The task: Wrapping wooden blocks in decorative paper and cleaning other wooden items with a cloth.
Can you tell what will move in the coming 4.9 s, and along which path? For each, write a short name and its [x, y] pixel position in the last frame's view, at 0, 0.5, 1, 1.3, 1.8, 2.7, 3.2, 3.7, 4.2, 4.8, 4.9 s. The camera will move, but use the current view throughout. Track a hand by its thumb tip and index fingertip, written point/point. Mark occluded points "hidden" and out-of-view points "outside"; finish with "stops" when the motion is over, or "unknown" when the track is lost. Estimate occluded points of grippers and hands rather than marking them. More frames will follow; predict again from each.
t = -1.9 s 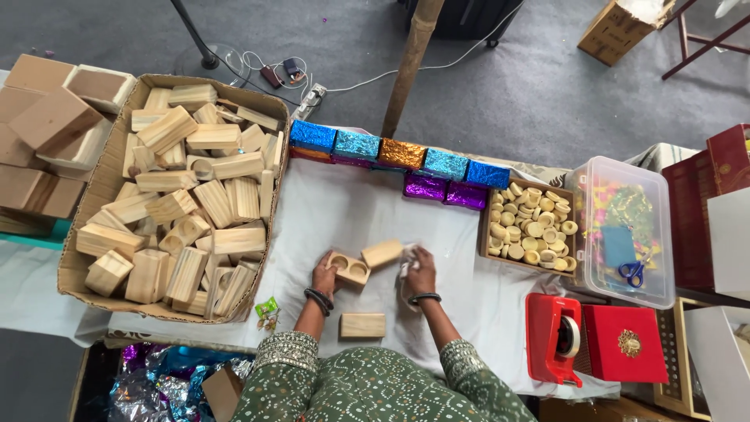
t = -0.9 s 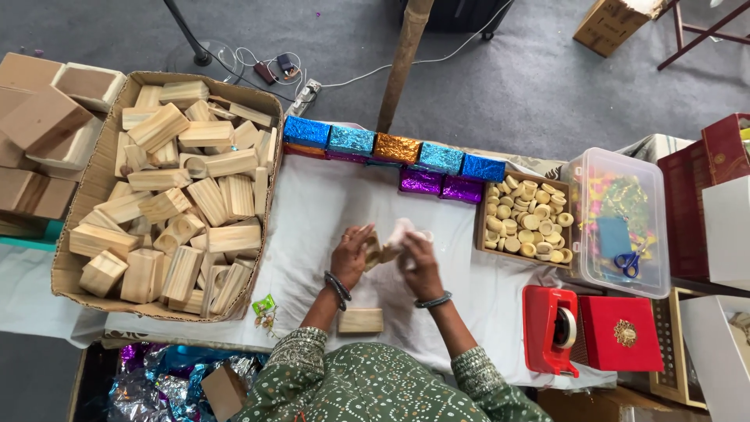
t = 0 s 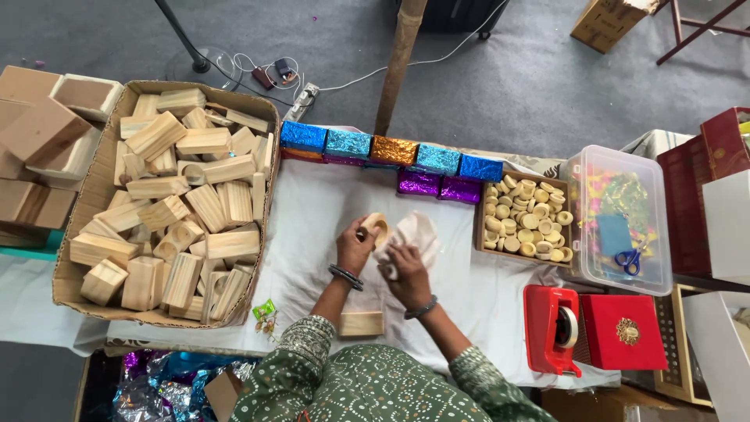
wooden two-well box with swivel lid: [374, 230] [379, 234] [387, 236] [375, 245] [371, 260] [366, 245] [369, 251] [380, 278] [378, 271] [384, 255] [372, 258]
pale pink cleaning cloth: [414, 239] [378, 269] [384, 271] [405, 263] [382, 266] [406, 250] [380, 285] [413, 237] [378, 267] [387, 278] [397, 270]
left hand: [377, 228]/[367, 215] [372, 227]/[387, 230] [384, 236]/[382, 223] [364, 224]/[381, 230] [366, 227]/[389, 246] [354, 226]/[373, 231] [346, 227]/[367, 230] [377, 252]/[392, 265] [374, 244]/[391, 256] [369, 238]/[381, 233] [357, 236]/[374, 241]
right hand: [385, 264]/[393, 251] [375, 265]/[377, 254] [378, 271]/[377, 262] [411, 254]/[409, 241] [386, 276]/[384, 260] [395, 274]/[389, 255] [392, 273]/[386, 259] [418, 245]/[417, 230] [384, 285]/[381, 263] [397, 263]/[392, 260] [408, 261]/[405, 254]

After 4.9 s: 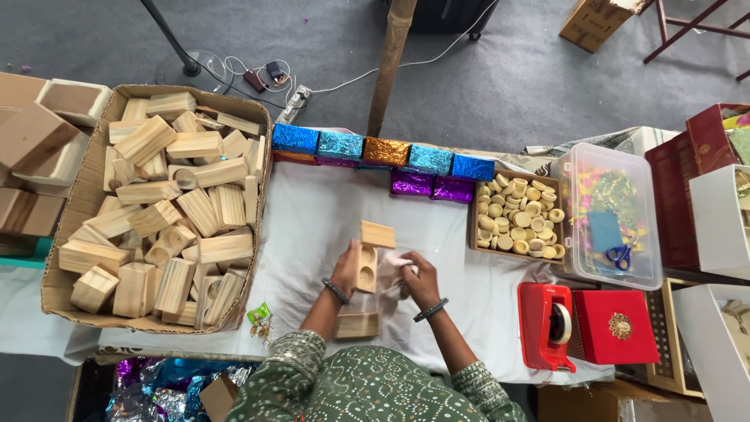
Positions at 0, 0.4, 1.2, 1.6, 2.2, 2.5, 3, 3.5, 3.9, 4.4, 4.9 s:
wooden two-well box with swivel lid: [369, 261] [371, 283] [385, 254] [386, 245] [390, 262] [379, 251] [422, 253] [403, 254] [393, 247] [379, 256] [373, 261]
pale pink cleaning cloth: [394, 273] [388, 253] [415, 250] [403, 267] [404, 245] [394, 288] [446, 274] [436, 254] [396, 289] [414, 284] [419, 259]
left hand: [353, 240]/[371, 245] [367, 251]/[384, 260] [389, 243]/[393, 241] [386, 233]/[393, 236] [390, 249]/[389, 240] [374, 238]/[373, 228] [397, 266]/[397, 245] [387, 256]/[391, 251] [383, 254]/[383, 246] [374, 261]/[353, 248] [363, 261]/[340, 254]
right hand: [405, 265]/[401, 257] [388, 270]/[384, 244] [413, 253]/[418, 240] [404, 276]/[405, 259] [405, 244]/[394, 244] [393, 273]/[395, 263] [456, 252]/[445, 251] [430, 261]/[436, 250] [408, 306]/[402, 285] [420, 286]/[440, 264] [422, 270]/[426, 256]

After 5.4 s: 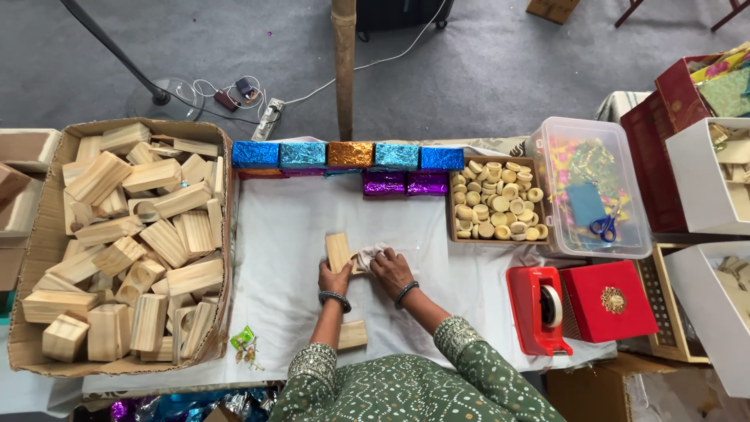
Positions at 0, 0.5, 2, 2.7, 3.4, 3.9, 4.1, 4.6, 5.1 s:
wooden two-well box with swivel lid: [353, 259] [366, 253] [415, 240] [417, 260] [400, 279] [390, 298] [392, 313] [403, 287] [400, 272]
pale pink cleaning cloth: [370, 257] [368, 275] [416, 250] [426, 261] [450, 257] [403, 257] [414, 272] [409, 274] [406, 292]
left hand: [351, 260]/[330, 260] [354, 242]/[366, 248] [403, 239]/[413, 241] [411, 254]/[416, 263] [379, 242]/[403, 247] [391, 264]/[400, 266] [403, 276]/[411, 280] [391, 252]/[407, 263] [395, 263]/[395, 264]
right hand: [378, 268]/[375, 263] [372, 294]/[377, 286] [413, 271]/[416, 254] [424, 282]/[429, 267] [447, 269]/[446, 256] [407, 279]/[411, 239] [426, 288]/[422, 248] [420, 285]/[420, 259] [417, 291]/[410, 279]

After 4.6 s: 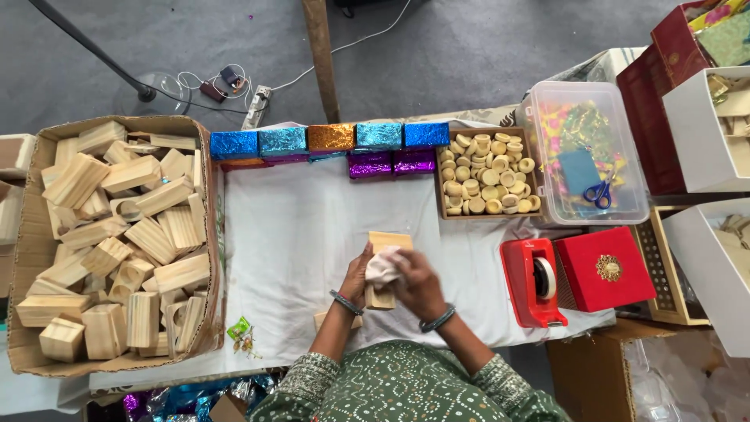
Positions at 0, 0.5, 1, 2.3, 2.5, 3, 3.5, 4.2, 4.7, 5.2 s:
wooden two-well box with swivel lid: [382, 279] [380, 264] [375, 269] [356, 241] [367, 238] [355, 238] [359, 235] [361, 231] [339, 239] [355, 240]
pale pink cleaning cloth: [383, 267] [386, 283] [398, 274] [416, 224] [403, 230] [369, 239] [377, 235] [365, 241] [350, 260] [378, 249]
left hand: [367, 246]/[386, 255] [374, 256]/[375, 256] [355, 244]/[361, 240] [344, 257]/[338, 249] [352, 254]/[333, 253] [358, 260]/[342, 232] [350, 244]/[341, 227] [353, 239]/[346, 224] [341, 241]/[344, 238] [330, 249]/[347, 239]
right hand: [395, 278]/[392, 251] [397, 282]/[389, 271] [396, 277]/[385, 262] [410, 224]/[409, 221] [403, 232]/[403, 214] [377, 244]/[367, 225] [387, 236]/[376, 222] [372, 245]/[355, 234] [359, 267]/[348, 244] [379, 258]/[376, 242]

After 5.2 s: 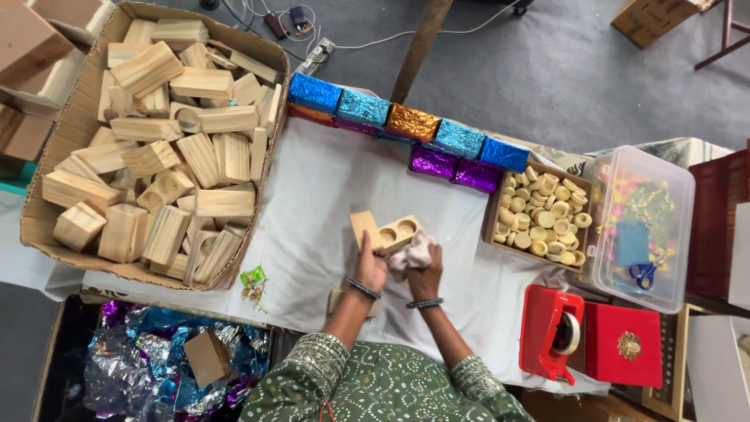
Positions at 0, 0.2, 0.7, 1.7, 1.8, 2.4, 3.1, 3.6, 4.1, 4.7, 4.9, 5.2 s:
wooden two-well box with swivel lid: [389, 234] [400, 232] [383, 233] [372, 245] [368, 257] [400, 233] [378, 271] [389, 236] [383, 232] [415, 250] [416, 265] [414, 256]
pale pink cleaning cloth: [411, 253] [394, 259] [439, 257] [395, 226] [403, 230] [431, 230] [408, 244] [442, 256] [390, 276] [460, 261] [456, 256] [450, 236]
left hand: [362, 234]/[380, 229] [379, 238]/[393, 235] [371, 223]/[369, 215] [364, 227]/[339, 200] [365, 223]/[347, 200] [404, 244]/[386, 200] [389, 243]/[409, 261] [391, 216]/[377, 198] [382, 219]/[362, 206] [376, 251]/[341, 213] [407, 288]/[400, 231] [410, 278]/[397, 252]
right hand: [409, 262]/[413, 246] [391, 266]/[398, 244] [437, 265]/[439, 252] [390, 227]/[390, 221] [398, 230]/[396, 224] [433, 227]/[432, 218] [406, 242]/[408, 226] [440, 260]/[447, 243] [390, 283]/[398, 256] [449, 260]/[450, 245] [447, 261]/[444, 244] [441, 248]/[445, 232]

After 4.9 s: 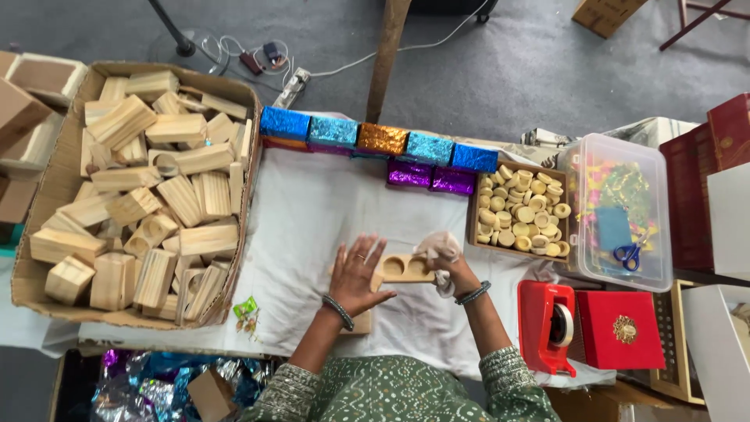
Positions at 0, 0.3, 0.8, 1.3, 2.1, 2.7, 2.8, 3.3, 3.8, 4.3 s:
wooden two-well box with swivel lid: [401, 268] [399, 260] [378, 237] [360, 236] [358, 234] [346, 237] [346, 235] [345, 235] [362, 234] [364, 225]
pale pink cleaning cloth: [439, 254] [431, 236] [392, 296] [415, 236] [391, 224] [352, 241] [351, 237] [350, 241] [440, 257] [459, 258]
left hand: [394, 293]/[379, 237] [397, 283]/[382, 259] [373, 254]/[362, 238] [356, 251]/[341, 225] [342, 238]/[343, 239] [342, 241]/[343, 243] [342, 241]/[343, 243] [340, 238]/[341, 238] [341, 237]/[343, 238] [289, 292]/[292, 291]
right hand: [431, 260]/[426, 245] [423, 249]/[425, 233] [406, 304]/[394, 281] [418, 252]/[423, 231] [386, 236]/[390, 222] [365, 247]/[359, 238] [362, 243]/[358, 236] [362, 246]/[357, 238] [441, 271]/[441, 251] [413, 299]/[422, 277]

